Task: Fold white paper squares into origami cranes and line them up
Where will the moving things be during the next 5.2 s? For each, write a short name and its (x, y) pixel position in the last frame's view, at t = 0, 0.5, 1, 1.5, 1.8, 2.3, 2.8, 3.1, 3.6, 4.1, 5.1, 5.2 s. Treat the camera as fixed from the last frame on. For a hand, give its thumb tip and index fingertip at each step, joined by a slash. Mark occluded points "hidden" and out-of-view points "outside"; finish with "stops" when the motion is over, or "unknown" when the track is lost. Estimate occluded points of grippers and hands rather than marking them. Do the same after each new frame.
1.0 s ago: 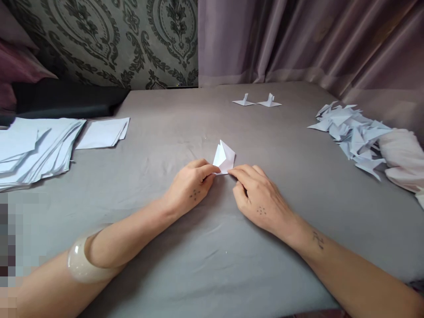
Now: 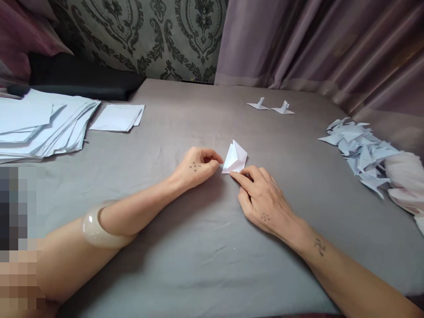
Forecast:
left hand: (214, 165)/(222, 166) (211, 158)/(219, 158) (226, 171)/(228, 174) (222, 175)/(221, 177) (218, 175)/(220, 178) (214, 166)/(229, 166) (217, 167)/(231, 166) (222, 171)/(237, 171) (230, 176)/(236, 175) (231, 176)/(235, 176) (235, 168)/(229, 174) (232, 167)/(230, 172)
right hand: (246, 190)/(230, 175) (240, 188)/(228, 176) (245, 185)/(233, 174) (244, 185)/(234, 176) (243, 187)/(231, 176) (240, 187)/(226, 174) (252, 184)/(247, 180) (246, 171)/(255, 160) (251, 162)/(250, 148) (253, 182)/(238, 179) (247, 176)/(245, 182) (248, 175)/(246, 181)

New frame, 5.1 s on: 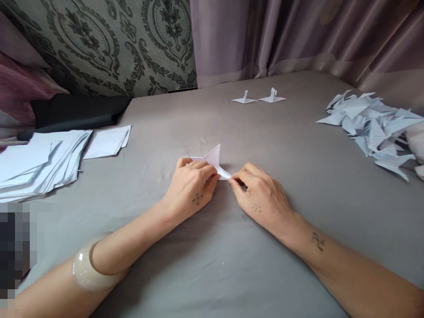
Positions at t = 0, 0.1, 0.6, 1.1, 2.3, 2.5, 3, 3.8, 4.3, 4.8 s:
partly folded white paper crane: (213, 163) (213, 162) (213, 162) (213, 162) (215, 163) (215, 163) (216, 162) (225, 162) (226, 162) (222, 160)
left hand: (217, 174)/(214, 180) (215, 173)/(215, 178) (217, 171)/(215, 178) (216, 171)/(216, 178) (214, 172)/(212, 175) (212, 173)/(210, 176) (209, 175)/(212, 171) (214, 178)/(218, 171) (215, 185)/(213, 188) (209, 178)/(210, 185)
right hand: (233, 180)/(233, 186) (234, 178)/(234, 185) (233, 177)/(236, 183) (243, 176)/(242, 178) (235, 188)/(222, 188) (229, 189)/(221, 187) (223, 189)/(215, 178) (242, 179)/(232, 180) (234, 181)/(232, 185) (228, 168)/(238, 180)

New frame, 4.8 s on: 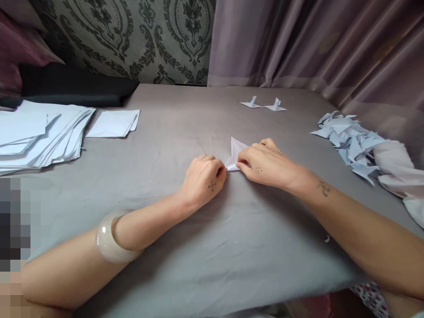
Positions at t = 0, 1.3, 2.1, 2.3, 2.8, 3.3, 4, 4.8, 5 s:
left hand: (222, 169)/(222, 176) (215, 166)/(224, 162) (225, 176)/(237, 175) (226, 176)/(240, 173) (230, 178)/(240, 175) (236, 181)/(230, 184) (237, 164)/(232, 156) (234, 164)/(231, 157) (233, 163)/(230, 156)
right hand: (242, 162)/(249, 173) (239, 163)/(242, 168) (262, 165)/(256, 166) (255, 170)/(247, 171) (253, 175)/(242, 168) (254, 180)/(242, 171) (251, 183)/(240, 175) (248, 174)/(239, 171) (250, 175)/(240, 173)

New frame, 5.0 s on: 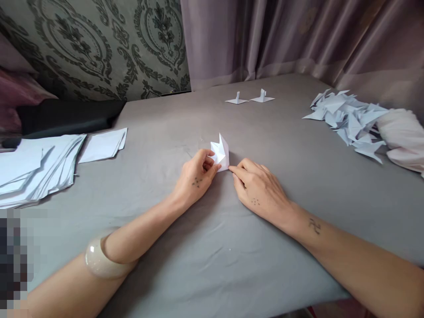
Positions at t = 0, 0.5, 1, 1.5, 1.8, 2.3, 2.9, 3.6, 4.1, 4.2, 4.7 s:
partly folded white paper crane: (221, 154) (220, 155) (220, 155) (220, 156) (220, 151) (223, 156) (227, 158) (221, 177) (231, 195) (231, 196) (230, 202)
left hand: (219, 165)/(216, 158) (217, 167)/(216, 158) (218, 167)/(215, 157) (215, 172)/(213, 158) (217, 163)/(212, 155) (219, 169)/(219, 162) (222, 170)/(218, 153) (228, 172)/(232, 172) (241, 177)/(238, 176) (241, 174)/(239, 177) (234, 166)/(233, 179)
right hand: (239, 174)/(230, 174) (240, 176)/(229, 174) (238, 176)/(230, 174) (238, 174)/(229, 170) (236, 167)/(231, 158) (256, 165)/(233, 171) (252, 168)/(235, 172) (243, 177)/(236, 178) (242, 180)/(241, 170) (243, 180)/(240, 171) (245, 185)/(239, 181)

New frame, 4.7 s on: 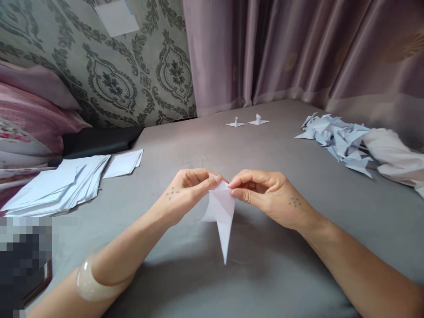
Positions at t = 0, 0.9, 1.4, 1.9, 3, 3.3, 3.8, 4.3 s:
partly folded white paper crane: (221, 208) (228, 206) (229, 206) (226, 207) (228, 177) (240, 172) (239, 180) (219, 163)
left hand: (224, 178)/(225, 190) (224, 179)/(225, 184) (216, 183)/(227, 185) (225, 182)/(225, 188) (212, 180)/(214, 167) (209, 187)/(219, 168) (221, 188)/(228, 182) (208, 167)/(210, 172)
right hand: (232, 193)/(229, 191) (232, 186)/(232, 186) (234, 186)/(237, 180) (236, 182)/(231, 185) (239, 173)/(237, 173) (244, 174)/(245, 171) (233, 183)/(235, 179) (240, 171)/(238, 171)

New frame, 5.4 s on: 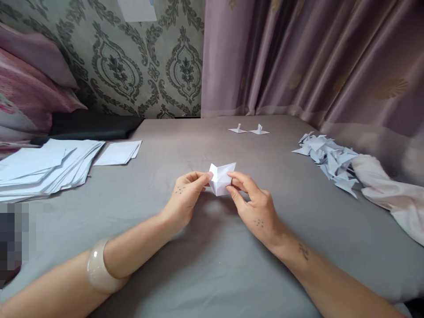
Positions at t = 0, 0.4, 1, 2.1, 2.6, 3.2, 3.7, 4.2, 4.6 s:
left hand: (213, 173)/(213, 181) (219, 175)/(216, 170) (222, 181)/(222, 178) (216, 181)/(219, 180) (220, 182)/(223, 180) stops
right hand: (231, 189)/(225, 176) (237, 181)/(232, 174) (236, 181)/(233, 174) (232, 182)/(228, 177) (232, 182)/(227, 179) (230, 184)/(227, 180) (228, 184)/(224, 183) (231, 184)/(225, 182) (232, 184)/(225, 183)

